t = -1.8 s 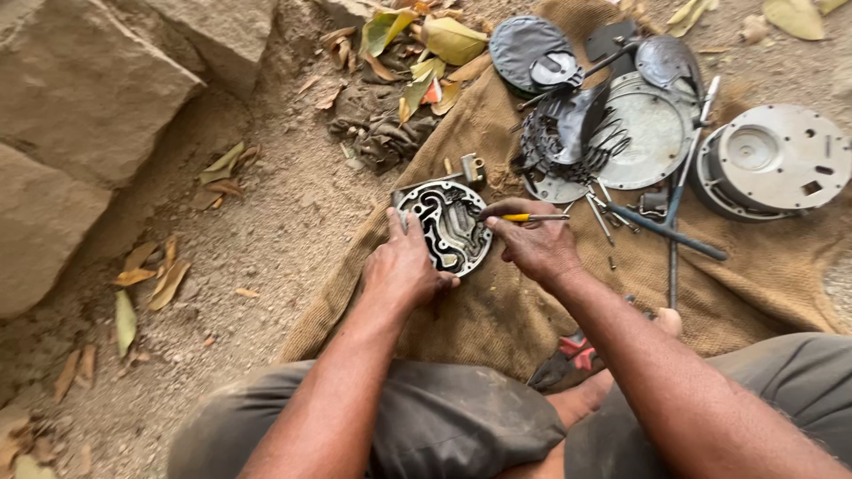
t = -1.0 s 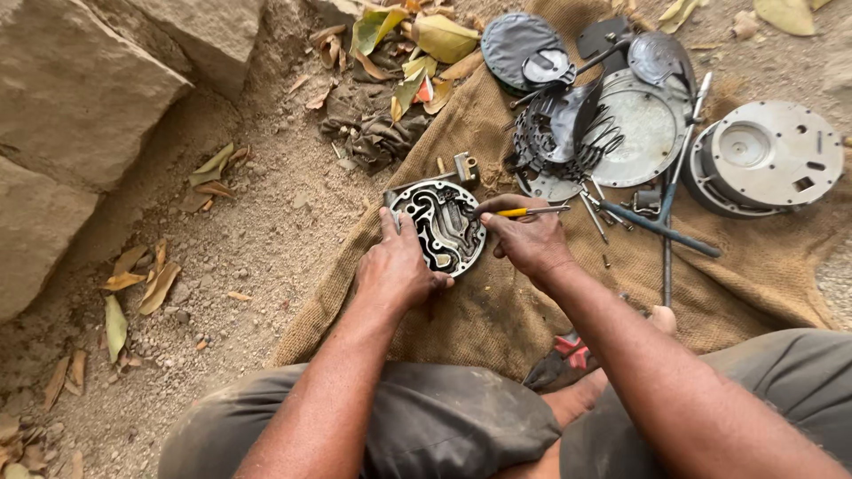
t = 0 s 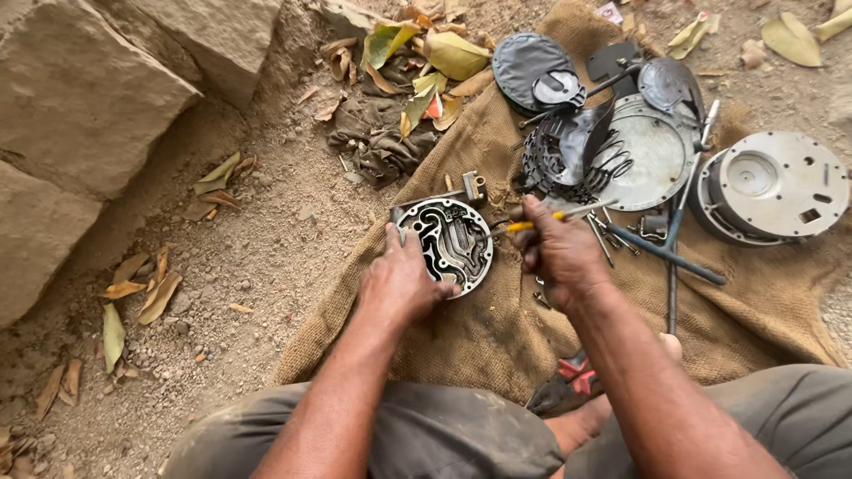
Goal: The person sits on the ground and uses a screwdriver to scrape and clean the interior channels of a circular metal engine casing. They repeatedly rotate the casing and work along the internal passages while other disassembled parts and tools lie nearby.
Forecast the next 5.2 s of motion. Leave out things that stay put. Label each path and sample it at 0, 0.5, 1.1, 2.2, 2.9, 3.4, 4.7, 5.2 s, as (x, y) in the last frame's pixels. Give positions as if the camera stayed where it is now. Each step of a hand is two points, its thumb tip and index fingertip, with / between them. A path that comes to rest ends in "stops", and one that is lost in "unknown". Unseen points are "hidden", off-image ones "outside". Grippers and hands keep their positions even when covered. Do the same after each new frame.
yellow-sleeved screwdriver shaft: (532, 222) (472, 243) (508, 218) (555, 201) (531, 207) (534, 208) (515, 252) (508, 228)
green screwdriver handle: hidden (415, 281) (438, 266) (446, 236) (458, 237) (460, 244) hidden hidden
left hand: (459, 288)/(400, 225) (418, 199)/(434, 220) (439, 237)/(443, 220) (418, 223)/(432, 228) (439, 225)/(453, 248) (441, 226)/(459, 257) (473, 304)/(419, 217) (470, 305)/(418, 217)
right hand: (528, 196)/(514, 213) (477, 279)/(461, 204) (503, 216)/(494, 202) (555, 196)/(567, 184) (529, 205)/(527, 193) (525, 205)/(526, 198) (564, 270)/(537, 262) (536, 226)/(535, 235)

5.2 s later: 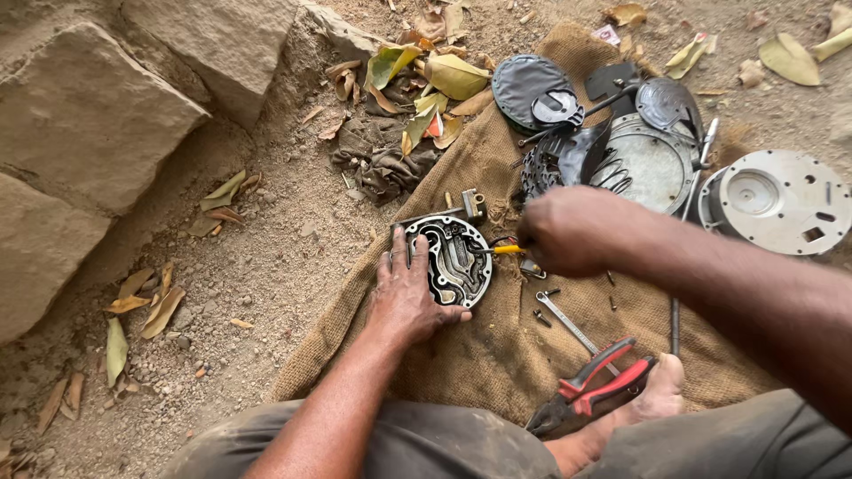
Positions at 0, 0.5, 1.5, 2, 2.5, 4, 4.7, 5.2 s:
yellow-sleeved screwdriver shaft: (506, 249) (497, 254) (497, 263) (499, 264) (492, 278) (492, 271) (496, 261) (483, 265)
left hand: (468, 324)/(418, 235) (470, 323)/(419, 234) (463, 316)/(417, 233) (468, 315)/(420, 233) (469, 318)/(422, 230) (481, 308)/(438, 224) (483, 309)/(436, 221) (482, 307)/(432, 218)
right hand: (533, 248)/(533, 256) (536, 260)/(529, 256) (541, 298)/(539, 291) (518, 299)/(513, 288) (526, 296)/(508, 265) (510, 287)/(502, 276) (526, 285)/(505, 258) (517, 299)/(497, 278)

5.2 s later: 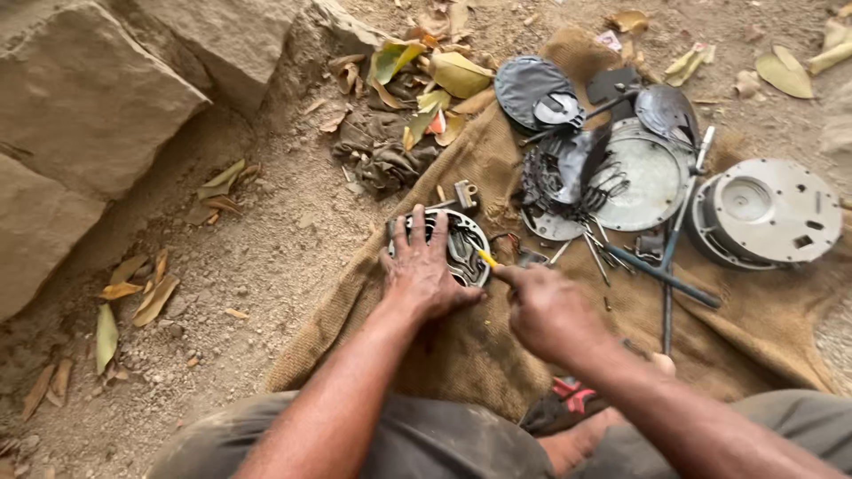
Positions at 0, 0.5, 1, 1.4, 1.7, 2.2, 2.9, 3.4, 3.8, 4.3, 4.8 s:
round metal casing with channels: (445, 253) (443, 256) (447, 256) (452, 252) (448, 255) (446, 253) (447, 266) stops
yellow-sleeved screwdriver shaft: (489, 259) (496, 272) (502, 264) (501, 283) (490, 294) (509, 258) (501, 242) (511, 269) (493, 267) (476, 244) (466, 237)
right hand: (521, 294)/(502, 273) (529, 299)/(517, 290) (531, 290)/(506, 267) (528, 322)/(512, 300) (511, 334)/(503, 296) (562, 278)/(529, 261) (559, 237)/(567, 251) (532, 287)/(533, 276) (536, 301)/(521, 284) (523, 265)/(515, 256) (476, 224)/(476, 224)

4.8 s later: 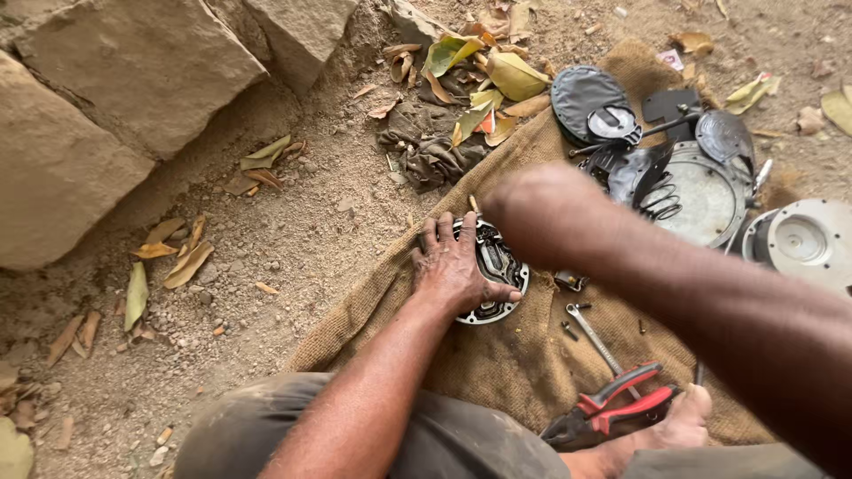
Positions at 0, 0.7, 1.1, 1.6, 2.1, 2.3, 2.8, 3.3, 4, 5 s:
yellow-sleeved screwdriver shaft: (508, 240) (495, 227) (512, 242) (515, 248) (502, 277) (498, 280) (495, 278) (511, 254) (509, 259) (498, 273)
green screwdriver handle: hidden (523, 189) (563, 248) (569, 226) (530, 356) (520, 367) (512, 365) (559, 290) (529, 339) (521, 361)
left hand: (519, 305)/(467, 211) (519, 304)/(465, 211) (520, 304)/(466, 212) (514, 303)/(461, 211) (510, 297)/(465, 210) (503, 299)/(467, 211) (500, 295)/(468, 213) (517, 302)/(464, 215) (508, 297)/(462, 211) (500, 295)/(467, 213)
right hand: (521, 229)/(520, 229) (494, 216)/(504, 207) (522, 256)/(527, 247) (528, 238)/(533, 230) (513, 327)/(503, 324) (514, 349)/(503, 334) (503, 339)/(499, 329) (526, 276)/(519, 275) (516, 309)/(489, 287) (512, 337)/(506, 330)

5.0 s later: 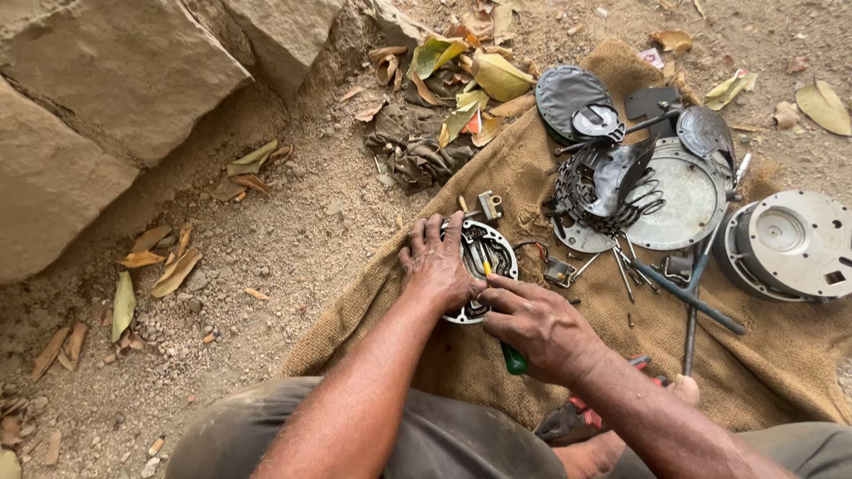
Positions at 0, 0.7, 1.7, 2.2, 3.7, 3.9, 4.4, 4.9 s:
round metal casing with channels: (470, 271) (472, 273) (469, 277) (469, 277) (483, 248) (481, 186) (446, 154) (452, 210)
yellow-sleeved screwdriver shaft: (487, 270) (504, 214) (524, 264) (531, 269) (636, 237) (649, 233) (651, 219) (566, 286)
green screwdriver handle: (513, 357) (555, 157) (590, 293) (568, 291) (710, 271) (724, 270) (705, 264) (615, 307)
left hand: (490, 293)/(455, 213) (506, 301)/(453, 215) (504, 307)/(459, 215) (496, 294)/(453, 216) (486, 219)/(459, 224) (476, 209)/(460, 187) (447, 157)/(421, 147) (402, 161)/(402, 187)
right hand: (503, 334)/(497, 326) (518, 189)/(518, 177) (541, 278)/(546, 263) (576, 279)/(547, 266) (680, 257)/(661, 242) (694, 255)/(675, 237) (674, 256)/(663, 232) (580, 309)/(581, 297)

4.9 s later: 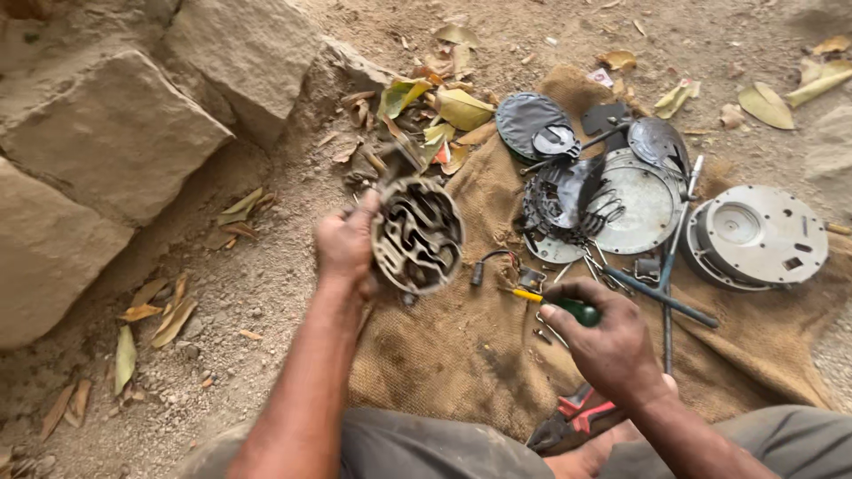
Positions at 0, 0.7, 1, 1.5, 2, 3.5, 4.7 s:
round metal casing with channels: (417, 236) (443, 310) (442, 313) (439, 311) (441, 308) (442, 300) (439, 292)
yellow-sleeved screwdriver shaft: (527, 295) (535, 300) (513, 305) (502, 311) (505, 306) (496, 298) (503, 305)
green screwdriver handle: (574, 310) (606, 294) (572, 312) (555, 331) (561, 335) (539, 334) hidden
left hand: (365, 196)/(368, 220) (423, 250)/(425, 262) (430, 265)/(418, 266) (434, 282)/(412, 257) (407, 263)/(400, 262) (489, 339)/(434, 251) (492, 326)/(427, 247)
right hand: (541, 315)/(543, 305) (579, 278)/(575, 284) (540, 311)/(542, 303) (522, 334)/(517, 323) (527, 333)/(523, 319) (511, 327)/(509, 303) (525, 318)/(521, 315)

